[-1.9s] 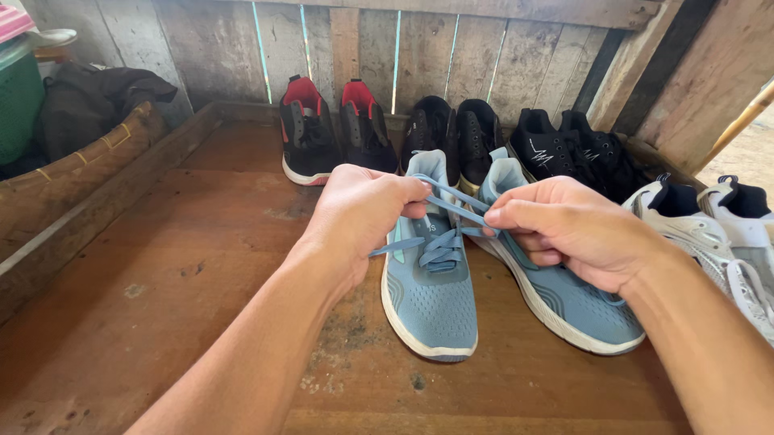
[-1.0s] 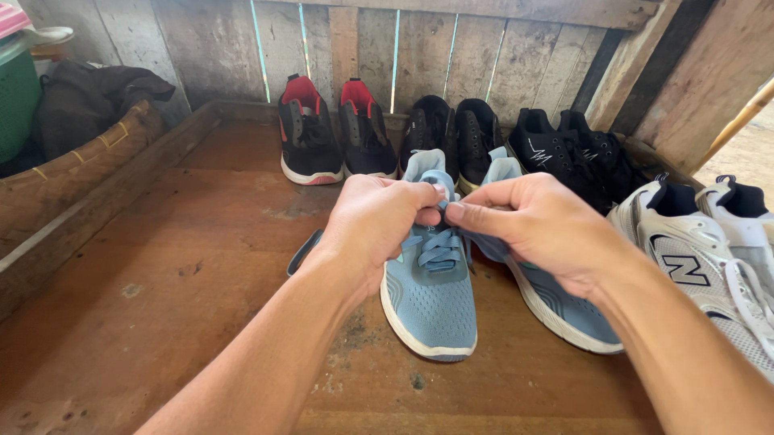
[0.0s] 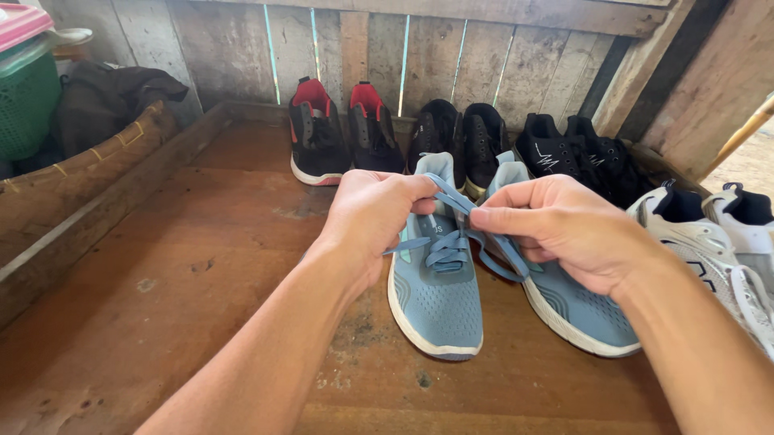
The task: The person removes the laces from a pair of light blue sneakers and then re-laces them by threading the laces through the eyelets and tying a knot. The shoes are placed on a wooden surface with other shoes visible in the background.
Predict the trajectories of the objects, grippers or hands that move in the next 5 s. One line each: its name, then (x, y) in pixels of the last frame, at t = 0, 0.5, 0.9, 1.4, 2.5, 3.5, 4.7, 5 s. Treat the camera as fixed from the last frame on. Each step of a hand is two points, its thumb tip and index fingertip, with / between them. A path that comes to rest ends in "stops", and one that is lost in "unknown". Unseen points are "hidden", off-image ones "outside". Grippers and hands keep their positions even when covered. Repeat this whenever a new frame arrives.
flat blue shoelace: (453, 227) (451, 223) (457, 229) (458, 232) (444, 247) (438, 247) (407, 239) (419, 239)
left hand: (431, 183)/(433, 200) (412, 167)/(412, 183) (442, 179)/(439, 201) (442, 190)/(434, 203) (409, 237)/(411, 232) (413, 228)/(402, 232) (331, 221)/(320, 222) (399, 229)/(391, 221)
right hand: (473, 216)/(479, 231) (485, 237)/(486, 250) (491, 204)/(487, 214) (474, 230)/(487, 251) (453, 230)/(452, 217) (435, 229)/(436, 239) (438, 220)/(436, 233) (444, 213)/(442, 241)

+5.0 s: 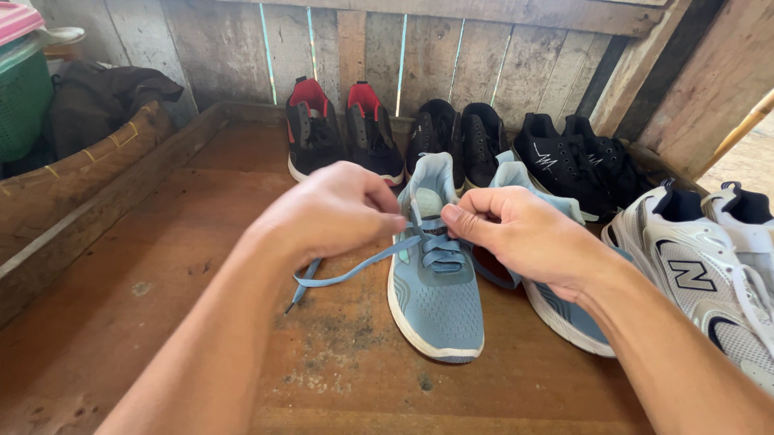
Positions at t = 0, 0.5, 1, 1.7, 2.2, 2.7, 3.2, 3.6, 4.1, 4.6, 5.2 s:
flat blue shoelace: (418, 239) (402, 236) (418, 242) (401, 238) (399, 238) (406, 239) (403, 240) (418, 241) (412, 236) (421, 239) (423, 247)
left hand: (399, 229)/(390, 221) (333, 219)/(336, 217) (416, 232)/(399, 245) (358, 225)/(352, 224) (297, 212)/(289, 205) (384, 229)/(376, 231) (344, 232)/(345, 230) (421, 228)/(398, 239) (399, 221)/(395, 225) (422, 225)/(409, 228) (409, 245)/(392, 250)
right hand: (444, 213)/(442, 240) (443, 230)/(447, 259) (450, 223)/(458, 249) (448, 222)/(454, 245) (441, 224)/(441, 239) (441, 223)/(441, 238) (429, 227)/(434, 241) (440, 216)/(439, 222) (455, 206)/(451, 215) (454, 203)/(451, 204) (440, 246)/(440, 228)

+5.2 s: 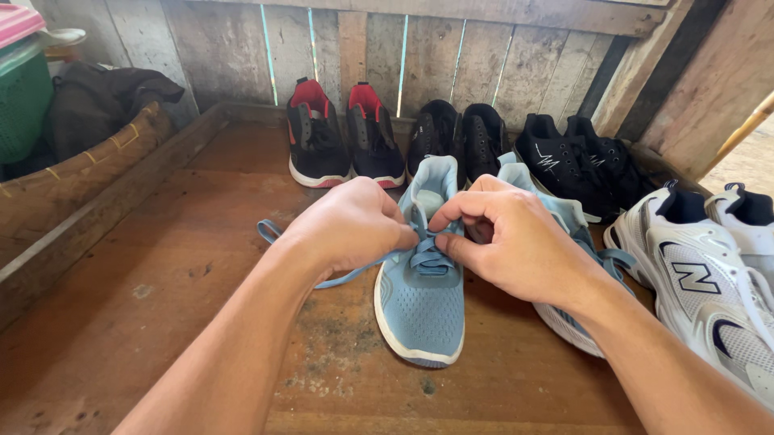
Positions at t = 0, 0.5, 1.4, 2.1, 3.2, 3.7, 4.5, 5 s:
flat blue shoelace: (422, 249) (401, 228) (437, 235) (425, 230) (428, 237) (416, 234) (421, 241) (430, 243)
left hand: (408, 247)/(391, 252) (418, 198)/(417, 221) (427, 233)/(414, 249) (399, 223)/(389, 236) (463, 203)/(449, 221) (424, 214)/(405, 223) (426, 202)/(424, 198) (421, 216)/(424, 215)
right hand: (439, 248)/(438, 230) (415, 255)/(423, 224) (501, 167)/(485, 182) (487, 185)/(487, 197) (464, 185)/(474, 213) (461, 196)/(465, 213) (447, 193)/(450, 194) (458, 209)/(447, 202)

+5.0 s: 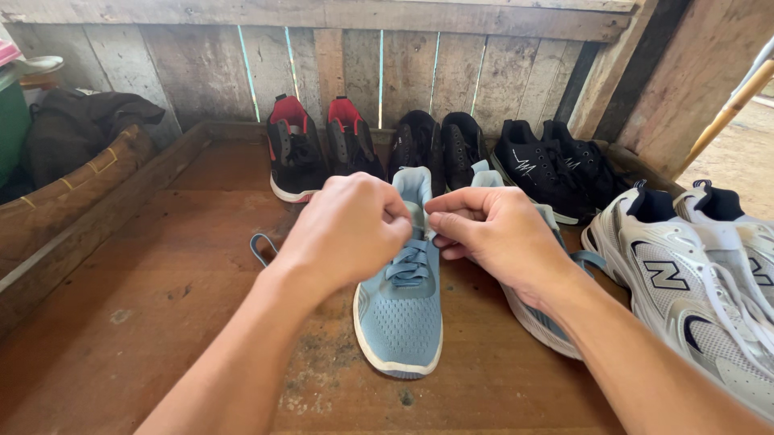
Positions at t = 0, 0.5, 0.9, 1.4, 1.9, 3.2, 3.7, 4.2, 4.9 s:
flat blue shoelace: (408, 254) (414, 259) (416, 261) (424, 255) stops
left hand: (397, 228)/(402, 227) (414, 233)/(415, 236) (413, 237)/(412, 243) (416, 242)/(415, 244) (408, 238)/(415, 241) (428, 239)/(420, 243) (422, 242)/(412, 248) (423, 230)/(417, 232) (420, 224)/(395, 244)
right hand: (434, 219)/(425, 212) (440, 220)/(430, 214) (438, 226)/(429, 209) (459, 227)/(458, 219) (432, 245)/(448, 252) (469, 225)/(475, 206) (455, 233)/(456, 248) (485, 214)/(490, 220) (506, 215)/(509, 231)

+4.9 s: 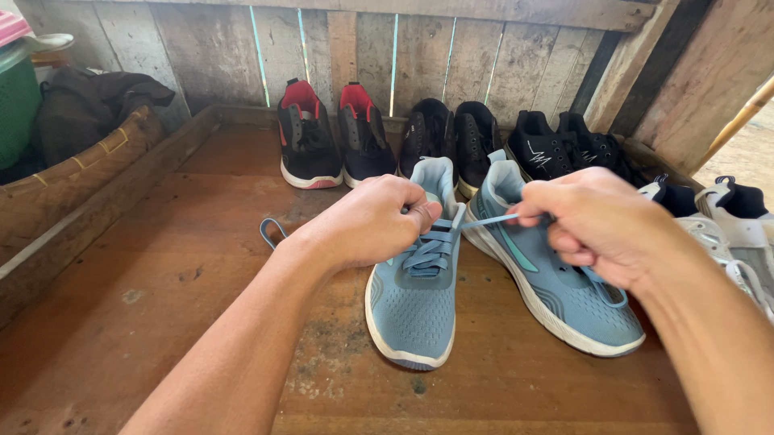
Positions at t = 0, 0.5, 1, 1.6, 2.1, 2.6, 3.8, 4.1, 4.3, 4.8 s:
flat blue shoelace: (438, 242) (432, 246) (442, 238) (435, 245) (433, 240) (435, 241) (445, 234) (442, 232) (441, 233) (433, 219)
left hand: (433, 213)/(407, 232) (439, 214)/(413, 232) (437, 214)/(401, 236) (443, 215)/(411, 231) (436, 210)/(414, 224) (407, 229)/(420, 231) (459, 197)/(442, 200) (450, 180)/(442, 187) (445, 175)/(440, 180) (397, 134)/(404, 144)
right hand: (523, 206)/(525, 223) (448, 223)/(458, 228) (531, 203)/(535, 219) (461, 225)/(469, 207) (478, 214)/(474, 234) (470, 202)/(473, 219) (489, 203)/(488, 220) (461, 213)/(449, 199) (450, 203)/(442, 213) (459, 217)/(450, 232)

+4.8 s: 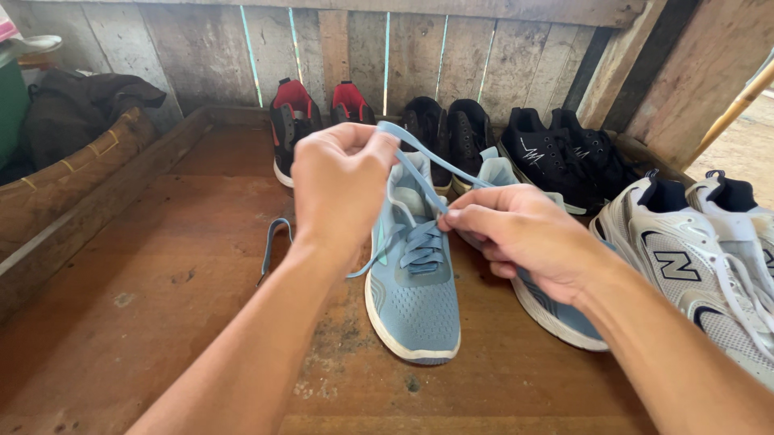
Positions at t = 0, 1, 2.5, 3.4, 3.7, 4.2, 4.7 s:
flat blue shoelace: (424, 217) (429, 226) (425, 231) (418, 242) stops
left hand: (387, 133)/(394, 144) (417, 166)/(428, 179) (412, 174)/(407, 192) (386, 210)/(387, 204) (386, 218)/(389, 213) (394, 215)/(393, 209) (383, 212)/(370, 227)
right hand: (450, 215)/(442, 231) (444, 194)/(434, 211) (451, 215)/(452, 228) (423, 210)/(427, 213) (420, 214)/(412, 218) (415, 221)/(408, 224) (409, 214)/(406, 220)

